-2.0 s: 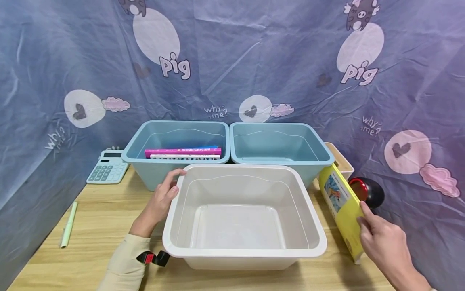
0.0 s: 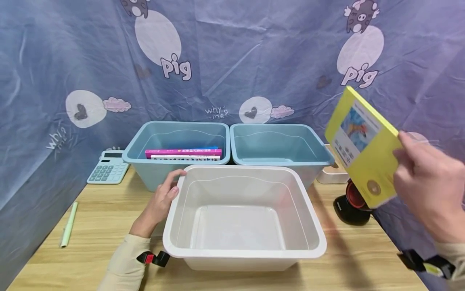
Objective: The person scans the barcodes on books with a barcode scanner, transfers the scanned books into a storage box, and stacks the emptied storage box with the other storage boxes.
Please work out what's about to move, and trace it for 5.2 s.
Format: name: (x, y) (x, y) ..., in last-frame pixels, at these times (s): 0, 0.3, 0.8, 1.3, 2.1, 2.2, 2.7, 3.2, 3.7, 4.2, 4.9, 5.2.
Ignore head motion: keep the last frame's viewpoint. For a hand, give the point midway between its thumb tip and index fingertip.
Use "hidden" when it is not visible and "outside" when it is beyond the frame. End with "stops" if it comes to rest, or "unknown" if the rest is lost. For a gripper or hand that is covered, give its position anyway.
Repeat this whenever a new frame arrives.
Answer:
yellow book: (365, 148) (301, 100) (187, 101) (160, 136) (183, 145) stops
left hand: (185, 182) (185, 182) (186, 181) (185, 180) (186, 181) (186, 181) (167, 176) (170, 171) (172, 170) (173, 170) (173, 169) (176, 172)
right hand: (409, 140) (344, 93) (229, 92) (195, 129) (217, 132) (225, 128) (316, 149) (324, 165) (323, 165) (320, 165) (318, 165) (315, 166)

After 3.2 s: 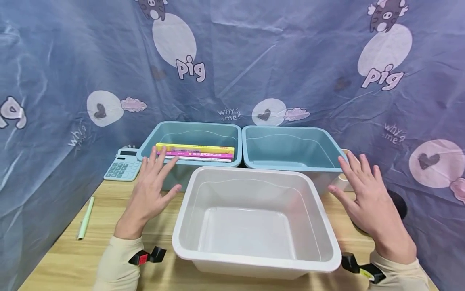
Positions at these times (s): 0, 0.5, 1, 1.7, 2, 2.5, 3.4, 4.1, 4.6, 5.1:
white plastic storage box: (254, 221) (254, 221) (254, 221) (254, 221) (254, 221) (254, 221) (253, 220) (300, 174) (313, 119) (311, 117)
left hand: (180, 171) (183, 170) (184, 170) (183, 170) (187, 173) (192, 184) (189, 198) (200, 170) (233, 105) (255, 104)
right hand: (341, 172) (340, 172) (336, 172) (334, 171) (331, 172) (321, 183) (316, 191) (387, 140) (424, 82) (395, 79)

